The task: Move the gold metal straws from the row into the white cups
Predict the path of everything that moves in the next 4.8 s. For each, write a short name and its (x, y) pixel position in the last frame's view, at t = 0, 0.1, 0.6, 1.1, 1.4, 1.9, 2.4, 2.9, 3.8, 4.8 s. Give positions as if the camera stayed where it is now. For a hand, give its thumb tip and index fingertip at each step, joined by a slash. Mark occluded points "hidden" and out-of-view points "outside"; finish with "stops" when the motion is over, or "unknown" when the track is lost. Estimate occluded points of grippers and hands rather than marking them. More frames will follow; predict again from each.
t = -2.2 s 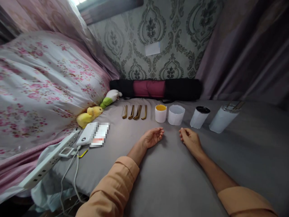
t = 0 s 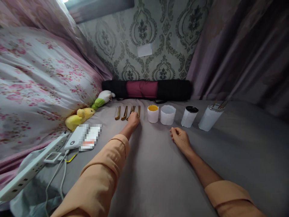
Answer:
left hand: (138, 117)/(138, 116) (138, 117)/(139, 116) (137, 118)/(139, 117) (137, 118)/(139, 117) (137, 118)/(139, 118) (137, 118)/(139, 118) (138, 117)/(139, 117) (140, 117)/(140, 117) (142, 117)/(142, 117) (145, 121)/(146, 120)

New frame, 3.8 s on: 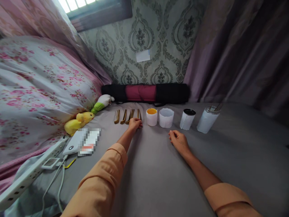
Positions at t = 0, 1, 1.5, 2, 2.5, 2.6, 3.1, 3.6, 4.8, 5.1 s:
gold metal straw: (140, 116) (141, 118) (143, 122) (143, 125) (141, 123) (142, 123) (142, 121) (144, 119) (159, 124) (161, 129)
left hand: (141, 121)/(141, 120) (144, 124)/(145, 123) (147, 128)/(148, 126) (148, 131)/(149, 129) (147, 130)/(149, 129) (147, 130)/(149, 129) (148, 130)/(150, 129) (150, 132)/(151, 129) (153, 138)/(157, 133) (154, 139)/(159, 134)
right hand: (171, 131)/(169, 135) (171, 131)/(168, 135) (170, 132)/(169, 135) (170, 131)/(168, 135) (168, 131)/(167, 135) (168, 130)/(167, 134) (170, 129)/(168, 134) (170, 129)/(168, 134) (167, 130)/(166, 131) (168, 130)/(166, 129)

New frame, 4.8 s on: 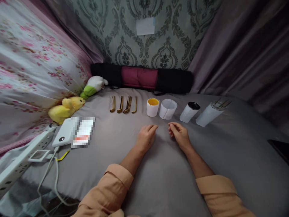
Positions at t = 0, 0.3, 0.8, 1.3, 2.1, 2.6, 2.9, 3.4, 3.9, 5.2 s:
gold metal straw: (163, 118) (165, 124) (170, 125) (171, 124) (174, 123) (175, 123) (177, 122) (178, 123) (177, 123) (177, 126)
left hand: (156, 132)/(160, 127) (156, 133)/(162, 128) (158, 135)/(162, 131) (158, 135)/(161, 131) (158, 134)/(161, 132) (158, 132)/(160, 131) (158, 130)/(160, 129) (161, 131)/(163, 133) (162, 134)/(165, 134) (161, 135)/(164, 134)
right hand: (171, 124)/(168, 125) (172, 125)/(169, 123) (171, 127)/(168, 123) (171, 126)/(167, 124) (171, 125)/(167, 125) (172, 124)/(169, 124) (174, 124)/(171, 124) (176, 123)/(172, 125) (178, 123)/(171, 125) (184, 123)/(177, 124)

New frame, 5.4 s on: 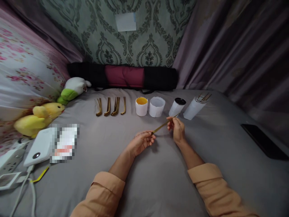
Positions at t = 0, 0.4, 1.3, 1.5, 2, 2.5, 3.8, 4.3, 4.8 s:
gold metal straw: (166, 123) (166, 124) (165, 124) (164, 125) (165, 126) (168, 124) (220, 98) (229, 87) (226, 85)
right hand: (174, 118)/(168, 119) (179, 116)/(173, 117) (182, 116)/(177, 117) (181, 116)/(177, 117) (183, 117)/(180, 118) (186, 116)/(182, 116) (262, 83)/(252, 85) (274, 66)/(260, 68) (263, 64)/(251, 67)

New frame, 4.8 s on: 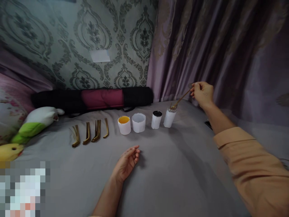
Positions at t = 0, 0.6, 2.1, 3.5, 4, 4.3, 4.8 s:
gold metal straw: (182, 98) (175, 104) (171, 111) (172, 111) stops
right hand: (196, 84)/(191, 85) (181, 91)/(178, 93) (174, 101)/(172, 103) (175, 100)/(173, 103) (177, 100)/(174, 102) (179, 99)/(176, 101) (184, 97)/(180, 99)

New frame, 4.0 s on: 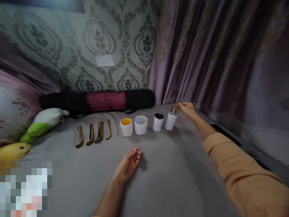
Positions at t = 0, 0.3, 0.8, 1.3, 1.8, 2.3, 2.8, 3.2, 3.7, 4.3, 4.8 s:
left hand: (137, 150)/(140, 148) (137, 150)/(139, 148) (137, 151)/(139, 148) (137, 150)/(139, 148) (137, 151)/(139, 148) (137, 150)/(139, 148) (137, 150)/(138, 150) (136, 150)/(137, 150) (134, 149)/(135, 149) (123, 142)/(123, 142) (113, 139)/(114, 139)
right hand: (179, 103)/(176, 105) (180, 102)/(177, 104) (185, 100)/(182, 102) (188, 103)/(184, 107) (184, 112)/(180, 116) (168, 124)/(166, 128) (153, 132)/(152, 137) (151, 135)/(150, 139) stops

